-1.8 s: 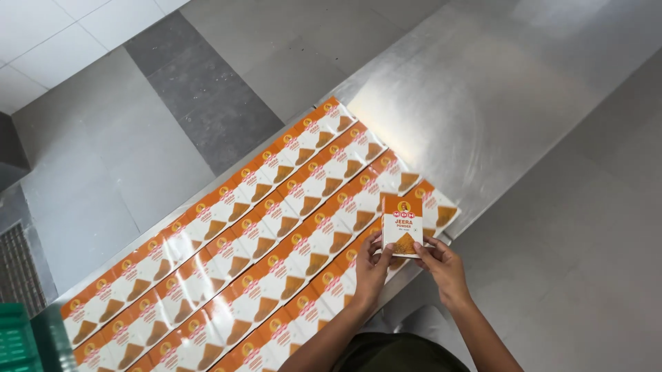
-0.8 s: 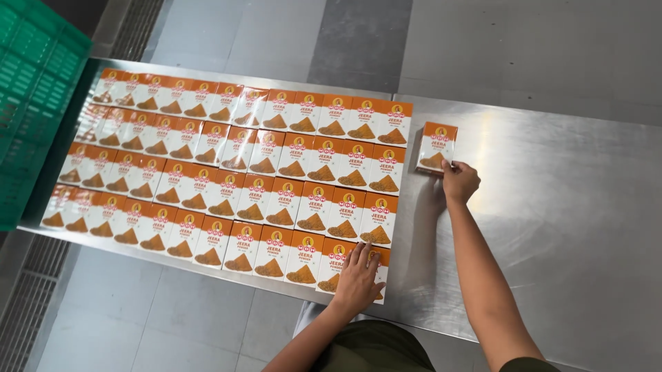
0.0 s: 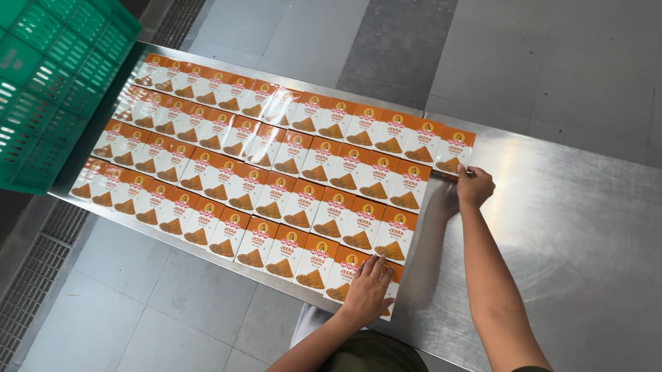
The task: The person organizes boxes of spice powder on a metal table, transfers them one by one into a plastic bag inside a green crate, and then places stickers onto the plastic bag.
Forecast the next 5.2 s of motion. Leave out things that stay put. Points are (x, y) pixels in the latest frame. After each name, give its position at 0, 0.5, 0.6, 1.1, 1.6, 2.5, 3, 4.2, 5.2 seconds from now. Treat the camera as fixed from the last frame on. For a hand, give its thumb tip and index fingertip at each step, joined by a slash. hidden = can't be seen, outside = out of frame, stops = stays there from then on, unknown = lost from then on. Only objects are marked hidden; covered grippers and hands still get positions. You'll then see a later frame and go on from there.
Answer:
clear plastic bag: hidden hidden hidden hidden outside outside (47, 64) outside outside
left hand: (392, 301)/(390, 268) (390, 301)/(390, 271) (390, 305)/(390, 276) (337, 320)/(342, 296) (159, 307)/(151, 291) outside (97, 91)/(99, 83) outside outside
right hand: (459, 164)/(468, 169) (464, 160)/(473, 163) (466, 160)/(476, 162) (493, 214)/(514, 213) (276, 155)/(284, 148) outside (36, 102)/(42, 102) (24, 77)/(28, 72) outside

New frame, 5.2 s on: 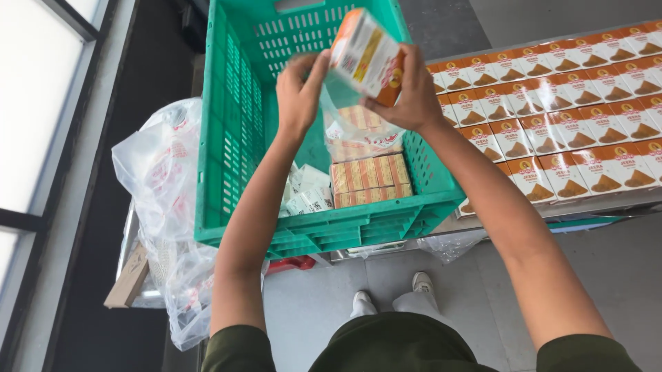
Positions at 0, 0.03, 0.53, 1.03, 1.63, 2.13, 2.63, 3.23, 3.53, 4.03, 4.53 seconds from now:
orange and white jeera powder box: (367, 57) (372, 54) (402, 45) (414, 42) (408, 49) (402, 33) (577, 146) outside outside outside outside
clear plastic bag: (357, 119) (358, 119) (363, 104) (120, 143) (205, 190) (170, 175) stops
left hand: (323, 64)/(332, 71) (324, 67)/(323, 64) (314, 92)/(311, 79) (90, 129)/(95, 144) (251, 200)/(246, 196) (229, 238)/(219, 230) (459, 277)/(464, 261) outside outside outside outside
right hand: (359, 102)/(395, 46) (361, 99)/(399, 46) (392, 89)/(432, 45) (403, 86)/(437, 47) (402, 87)/(432, 44) (389, 73)/(437, 31) (560, 177)/(615, 148) outside outside outside outside

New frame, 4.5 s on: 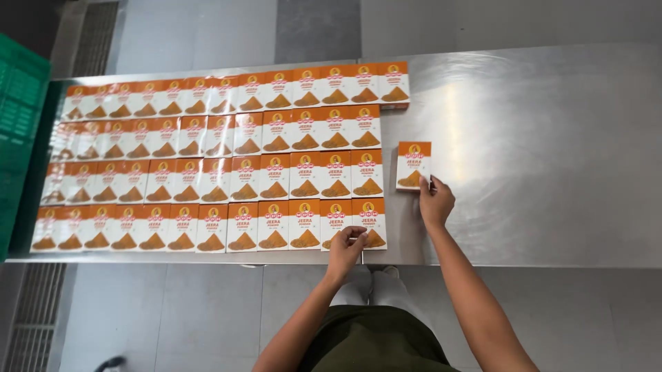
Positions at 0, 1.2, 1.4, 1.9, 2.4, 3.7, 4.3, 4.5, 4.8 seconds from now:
orange and white jeera powder box: (414, 165) (400, 132) (392, 129) (399, 127) hidden hidden hidden hidden hidden
plastic-wrapped bundle of spice boxes: outside outside outside outside outside outside (56, 180) (61, 181) (48, 187)
left hand: (364, 234)/(365, 231) (362, 232)/(362, 229) (358, 235)/(358, 232) (331, 262)/(330, 259) (224, 317)/(225, 311) outside (49, 171)/(48, 151) (51, 166)/(49, 154) (34, 159)/(34, 158)
right hand: (420, 178)/(429, 177) (407, 142)/(416, 143) (399, 139)/(408, 141) (407, 134)/(424, 130) (289, 190)/(298, 183) outside outside stops

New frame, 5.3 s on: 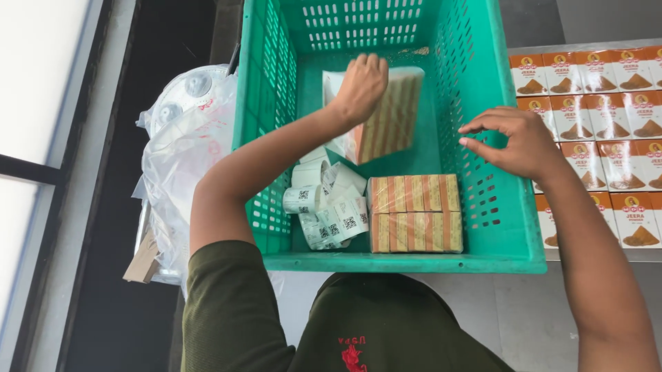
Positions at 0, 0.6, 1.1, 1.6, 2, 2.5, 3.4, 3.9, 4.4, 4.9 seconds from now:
plastic-wrapped bundle of spice boxes: (378, 114) (387, 144) (394, 142) (446, 174) (436, 173) (436, 164) (440, 162) stops
left hand: (370, 84)/(377, 73) (369, 90)/(366, 91) (352, 85)/(349, 89) (370, 145)/(372, 144) (417, 177)/(438, 157) (424, 166)/(424, 158) (432, 178)/(427, 163) (430, 179)/(434, 155) (432, 180)/(429, 168) (439, 193)/(433, 186)
right hand: (464, 144)/(464, 134) (404, 203)/(396, 173) (448, 145)/(434, 133) (476, 139)/(476, 138) (473, 134)/(474, 133) (467, 159)/(467, 149) (468, 163)/(459, 161) (471, 166)/(460, 165) (481, 181)/(464, 174) (476, 188)/(452, 182)

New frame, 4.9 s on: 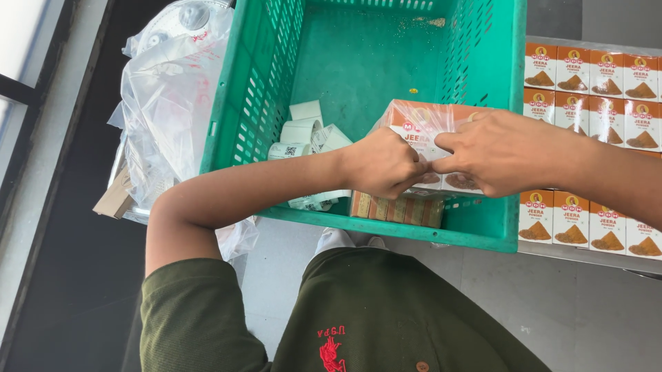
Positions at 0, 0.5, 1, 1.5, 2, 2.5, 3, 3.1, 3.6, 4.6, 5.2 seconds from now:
plastic-wrapped bundle of spice boxes: (434, 150) (438, 129) (443, 147) (452, 139) (442, 142) (439, 142) (439, 139) (440, 138) (452, 139) (440, 133) (440, 138)
left hand: (425, 178)/(421, 170) (421, 156)/(433, 144) (465, 121)/(463, 89) (449, 116)/(448, 109) (474, 91)/(443, 76) (445, 93)/(443, 90) (442, 103)/(434, 102) (441, 105)/(433, 105) (463, 111)/(445, 112) (459, 71)/(453, 95) (457, 84)/(454, 77)
right hand: (463, 179)/(440, 170) (568, 127)/(569, 95) (469, 117)/(478, 95) (487, 90)/(488, 86) (486, 82)/(487, 79) (484, 71)/(490, 66) (476, 58)/(478, 55) (476, 56)/(478, 54) (496, 76)/(497, 72) (483, 56)/(484, 53) (508, 34)/(515, 27)

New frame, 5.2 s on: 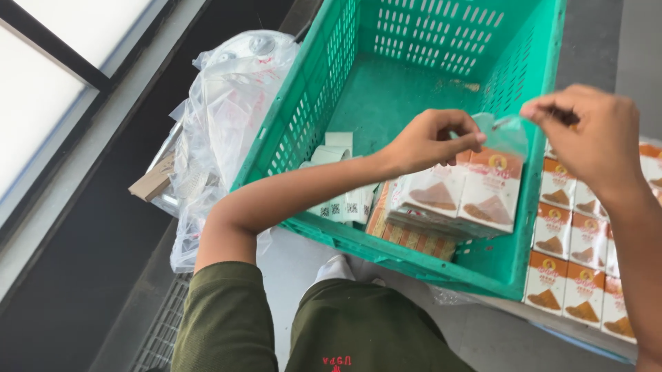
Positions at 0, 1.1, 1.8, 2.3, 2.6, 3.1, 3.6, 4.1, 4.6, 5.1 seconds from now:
plastic-wrapped bundle of spice boxes: (457, 188) (449, 194) (453, 196) (454, 203) (456, 201) (455, 202) (452, 206) (457, 205) (457, 201) (454, 199)
left hand: (478, 145)/(476, 140) (443, 151)/(449, 150) (457, 162)/(451, 156) (467, 164)/(456, 156) (470, 162)/(464, 153) (472, 162)/(470, 151) (476, 158)/(466, 148) (475, 161)/(468, 148) (475, 159)/(471, 145) (477, 136)/(463, 131)
right hand: (525, 113)/(531, 110) (469, 181)/(481, 173) (477, 183)/(475, 176) (470, 180)/(479, 175) (469, 179)/(477, 175) (471, 185)/(475, 183) (466, 176)/(473, 170) (472, 179)/(478, 176) (475, 186)/(478, 185) (541, 199)/(546, 199)

